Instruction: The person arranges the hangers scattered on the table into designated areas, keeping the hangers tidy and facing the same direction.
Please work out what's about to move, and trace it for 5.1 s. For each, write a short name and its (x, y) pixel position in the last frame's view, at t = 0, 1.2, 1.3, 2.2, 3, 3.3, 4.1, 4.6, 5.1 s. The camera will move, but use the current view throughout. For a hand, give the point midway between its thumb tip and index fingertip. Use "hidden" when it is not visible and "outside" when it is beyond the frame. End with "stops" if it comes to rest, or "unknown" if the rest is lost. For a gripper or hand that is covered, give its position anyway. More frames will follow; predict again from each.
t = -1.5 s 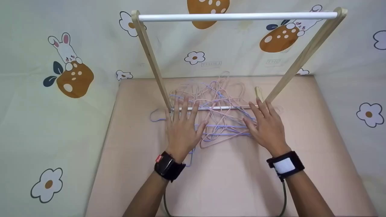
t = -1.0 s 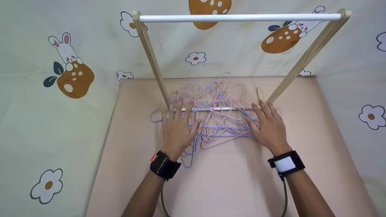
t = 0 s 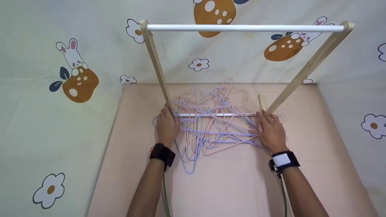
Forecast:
pink wire hanger: (238, 116) (239, 118) (241, 118) (248, 123) (257, 118) (265, 110) (300, 84) (309, 76) (305, 79)
right hand: (255, 119) (260, 121) (260, 121) (269, 123) (283, 111) (290, 109) (336, 90) (345, 85) (339, 89)

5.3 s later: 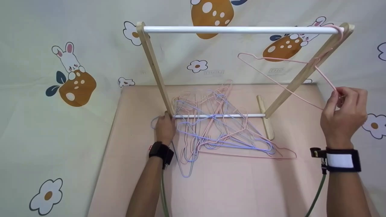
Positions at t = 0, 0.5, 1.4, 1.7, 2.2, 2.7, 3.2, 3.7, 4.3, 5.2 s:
right hand: (338, 90) (332, 92) (331, 94) (326, 94) (300, 106) (275, 120) (264, 130) (259, 133) (257, 136) (259, 137)

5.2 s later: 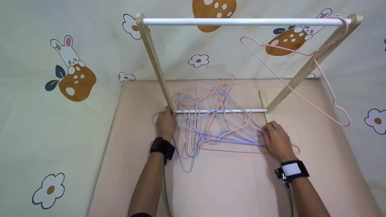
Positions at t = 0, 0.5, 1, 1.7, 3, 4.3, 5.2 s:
pink wire hanger: (250, 138) (252, 137) (253, 135) (255, 133) (269, 121) (294, 92) (305, 69)
right hand: (261, 132) (263, 130) (265, 128) (267, 126) (283, 118) (313, 87) (330, 67)

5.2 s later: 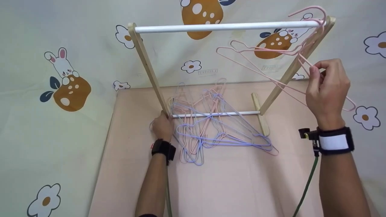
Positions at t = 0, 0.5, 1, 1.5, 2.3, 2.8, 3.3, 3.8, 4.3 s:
pink wire hanger: (291, 71) (288, 72) (286, 72) stops
right hand: (314, 67) (311, 68) (306, 72) (304, 73) (304, 73) (306, 75) (268, 97) (246, 113) (243, 118)

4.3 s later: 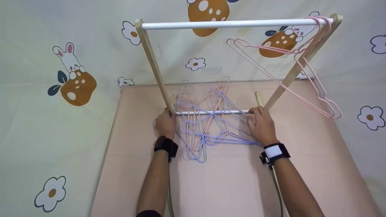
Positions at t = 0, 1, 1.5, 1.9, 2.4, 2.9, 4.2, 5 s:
pink wire hanger: (239, 123) (238, 122) (239, 121) (240, 117) (245, 106) (244, 93) (241, 67) (224, 114)
right hand: (247, 116) (249, 118) (251, 118) (253, 115) (257, 110) (257, 101) (261, 80) (237, 114)

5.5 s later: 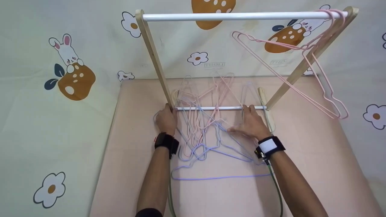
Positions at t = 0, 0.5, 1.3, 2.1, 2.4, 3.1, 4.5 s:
pink wire hanger: (232, 107) (233, 103) (246, 91) (282, 66) (284, 65) (280, 66) (289, 67)
right hand: (234, 119) (237, 114) (253, 101) (284, 86) (285, 82) (282, 82) (298, 74)

